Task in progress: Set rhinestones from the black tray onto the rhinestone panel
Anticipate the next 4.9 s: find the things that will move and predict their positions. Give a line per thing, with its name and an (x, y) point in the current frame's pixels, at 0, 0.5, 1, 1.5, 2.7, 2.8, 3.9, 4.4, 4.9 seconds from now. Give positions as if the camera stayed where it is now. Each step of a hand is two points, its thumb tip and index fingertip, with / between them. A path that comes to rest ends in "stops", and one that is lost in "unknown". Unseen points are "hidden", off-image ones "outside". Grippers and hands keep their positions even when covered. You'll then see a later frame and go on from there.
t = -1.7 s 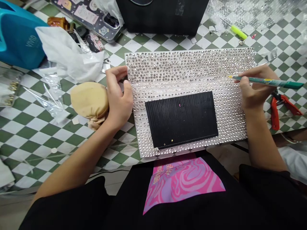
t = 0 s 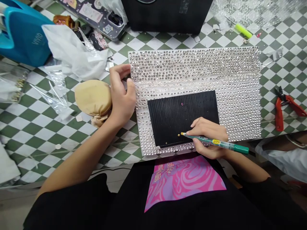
green rhinestone picker pen: (216, 142) (206, 144) (206, 144) (249, 120) (263, 87) (269, 87) (194, 150) (190, 150) (245, 122)
right hand: (193, 138)/(187, 137) (188, 140)/(182, 138) (187, 139)/(181, 137) (220, 113)/(216, 108) (245, 80)/(244, 77) (248, 80)/(246, 76) (177, 142)/(172, 137) (174, 143)/(167, 138) (219, 111)/(217, 105)

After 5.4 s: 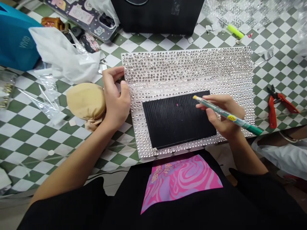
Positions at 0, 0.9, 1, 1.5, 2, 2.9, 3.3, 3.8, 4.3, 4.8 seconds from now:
green rhinestone picker pen: (228, 116) (270, 82) (266, 82) (263, 84) (265, 84) (268, 85) (268, 85) (286, 84) outside (227, 30)
left hand: (130, 83)/(123, 70) (123, 84)/(121, 68) (124, 84)/(121, 68) (124, 83)/(121, 68) (128, 80)/(123, 69) (122, 79)/(122, 70) stops
right hand: (206, 109)/(207, 97) (249, 77)/(247, 74) (246, 78)/(244, 75) (244, 80)/(241, 75) (244, 80)/(240, 77) (243, 78)/(240, 71) (247, 76)/(244, 68) (254, 68)/(250, 72) (252, 7)/outside outside

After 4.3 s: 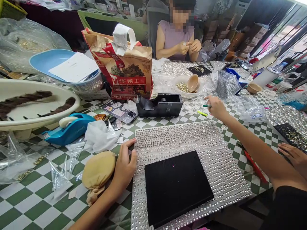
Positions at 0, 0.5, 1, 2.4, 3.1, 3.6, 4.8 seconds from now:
green rhinestone picker pen: (207, 105) (198, 117) stops
small tan bowl: (193, 84) (193, 84) (192, 83) (186, 84) (183, 85) (184, 85) (188, 87)
batch of gold rhinestones: (182, 87) (182, 87) (182, 87) (184, 88) (184, 89) (187, 90) (189, 92)
right hand: (206, 105)/(202, 102) (196, 88)/(198, 86) (195, 83)/(197, 78) (181, 82)/(185, 84) (183, 85)/(183, 84) (182, 84)/(182, 83) (191, 83)/(189, 82)

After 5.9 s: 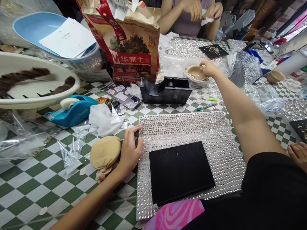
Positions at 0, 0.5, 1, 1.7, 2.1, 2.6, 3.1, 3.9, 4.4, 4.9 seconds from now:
small tan bowl: (196, 73) (198, 71) (204, 61) (213, 123) (199, 158) (197, 162) (195, 163) (206, 162) (206, 162) (205, 164)
batch of gold rhinestones: (195, 77) (196, 74) (204, 62) (208, 120) (196, 152) (196, 154) (192, 155) (194, 157) (195, 158) (193, 159)
left hand: (140, 136)/(143, 128) (140, 136)/(143, 128) (140, 136)/(143, 128) (141, 136)/(143, 128) (141, 137)/(145, 129) (141, 137)/(145, 129) (141, 138)/(145, 129) (156, 145)/(164, 136) (184, 148)/(193, 144) (186, 142)/(197, 148)
right hand: (199, 68)/(199, 67) (199, 68)/(200, 68) (206, 60)/(208, 62) (220, 122)/(219, 111) (209, 156)/(208, 140) (209, 160)/(206, 144) (209, 159)/(204, 145) (217, 159)/(215, 148) (218, 162)/(216, 148) (219, 165)/(216, 151)

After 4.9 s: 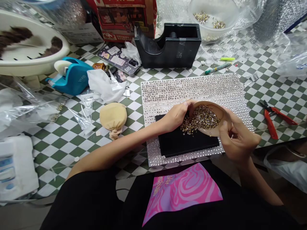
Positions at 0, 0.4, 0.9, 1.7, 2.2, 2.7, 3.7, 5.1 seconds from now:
small tan bowl: (210, 118) (212, 118) (219, 115) (279, 70) (257, 27) (243, 39) stops
beige fabric-wrapped pad: (113, 117) (113, 117) (113, 117) (113, 117) (113, 117) (113, 117) (108, 114) (258, 107)
batch of gold rhinestones: (196, 121) (195, 122) (191, 127) stops
left hand: (189, 101)/(201, 110) (190, 102)/(201, 110) (192, 102)/(206, 105) (193, 104)/(202, 107) (193, 105)/(201, 110) (195, 110)/(202, 109) (116, 113)/(109, 100) (212, 134)/(209, 124)
right hand: (224, 125)/(223, 109) (226, 124)/(226, 110) (228, 116)/(232, 104) (273, 84)/(281, 77) (258, 32)/(255, 34) (254, 37)/(252, 41) (248, 72)/(240, 67) (193, 142)/(230, 94)

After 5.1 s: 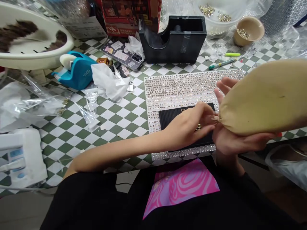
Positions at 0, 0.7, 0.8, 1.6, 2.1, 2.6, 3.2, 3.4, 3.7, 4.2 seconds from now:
beige fabric-wrapped pad: (266, 97) (259, 90) (237, 84) (200, 86) (195, 84) (198, 85) (203, 100) (204, 101) (204, 95) (220, 106)
left hand: (216, 127)/(213, 118) (210, 129)/(218, 118) (211, 130)/(216, 117) (206, 108)/(208, 69) (192, 93)/(193, 73) (197, 97)/(193, 74) (204, 112)/(200, 100) (204, 114)/(200, 102) (206, 115)/(205, 91) (182, 101)/(202, 87)
right hand: (198, 133)/(237, 83) (270, 105)/(245, 78) (256, 102)/(235, 80) (198, 114)/(204, 92) (199, 113)/(211, 93) (210, 109)/(216, 101) (211, 106)/(229, 100) (211, 101)/(223, 97) (207, 111)/(206, 93) (206, 118)/(224, 91)

